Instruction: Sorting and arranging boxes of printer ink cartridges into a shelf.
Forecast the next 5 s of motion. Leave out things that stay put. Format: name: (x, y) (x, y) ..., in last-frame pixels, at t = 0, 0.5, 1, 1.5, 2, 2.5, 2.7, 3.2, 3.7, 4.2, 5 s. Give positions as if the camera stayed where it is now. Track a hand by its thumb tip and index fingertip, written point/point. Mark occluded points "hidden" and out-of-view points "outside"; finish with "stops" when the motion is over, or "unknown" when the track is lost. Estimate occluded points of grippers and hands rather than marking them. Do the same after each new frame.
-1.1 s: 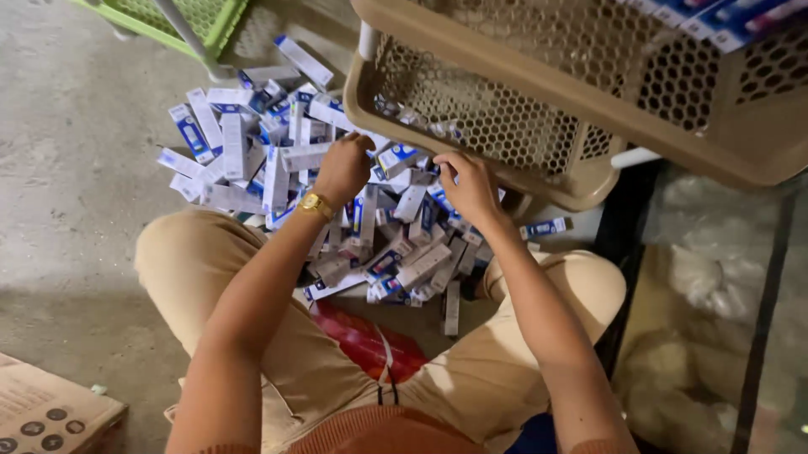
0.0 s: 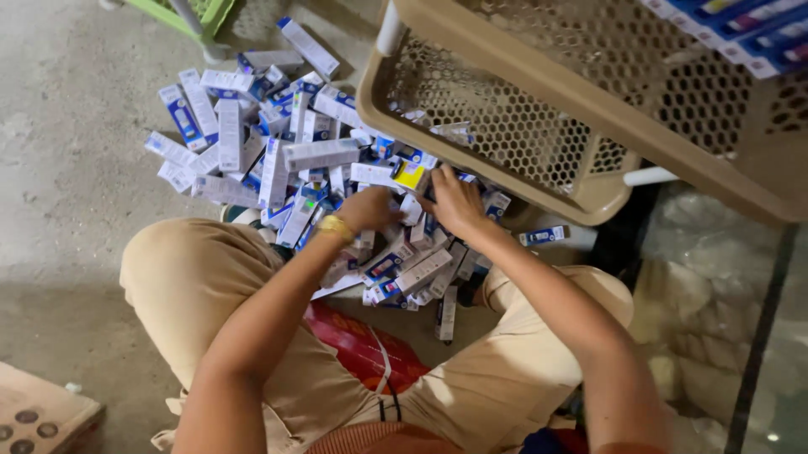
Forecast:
blue and white Epson ink box with yellow top: (410, 177) (443, 158) (505, 154) outside outside outside outside outside outside outside outside
left hand: (402, 215)/(388, 206) (420, 150)/(428, 155) (465, 136)/(480, 133) outside (423, 15)/outside (421, 18)/outside stops
right hand: (420, 203)/(434, 180) (425, 184)/(458, 171) (471, 185)/(495, 138) outside outside outside outside outside outside outside outside

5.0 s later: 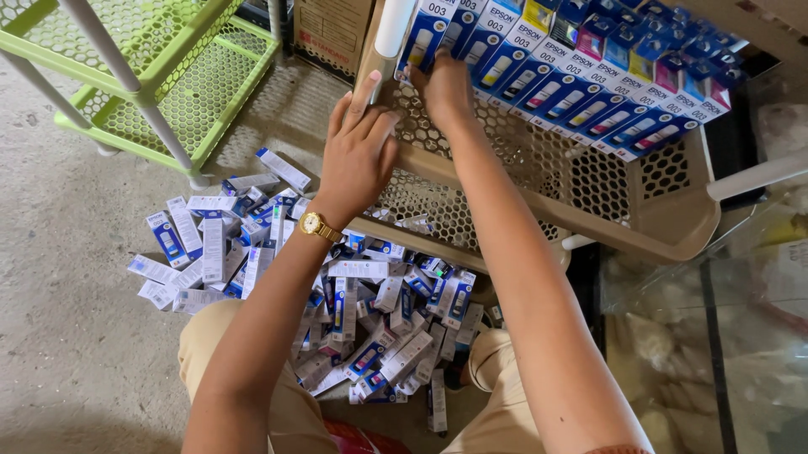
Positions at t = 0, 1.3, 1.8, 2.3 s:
blue and white Epson ink box with yellow top: (427, 33) (422, 41) (422, 49) hidden
left hand: (391, 135)/(398, 116) (391, 135)/(396, 117) (391, 138)/(397, 120) (382, 164)/(384, 150)
right hand: (405, 67)/(431, 66) (411, 69)/(432, 67) (411, 73)/(434, 66) (481, 187)/(479, 176)

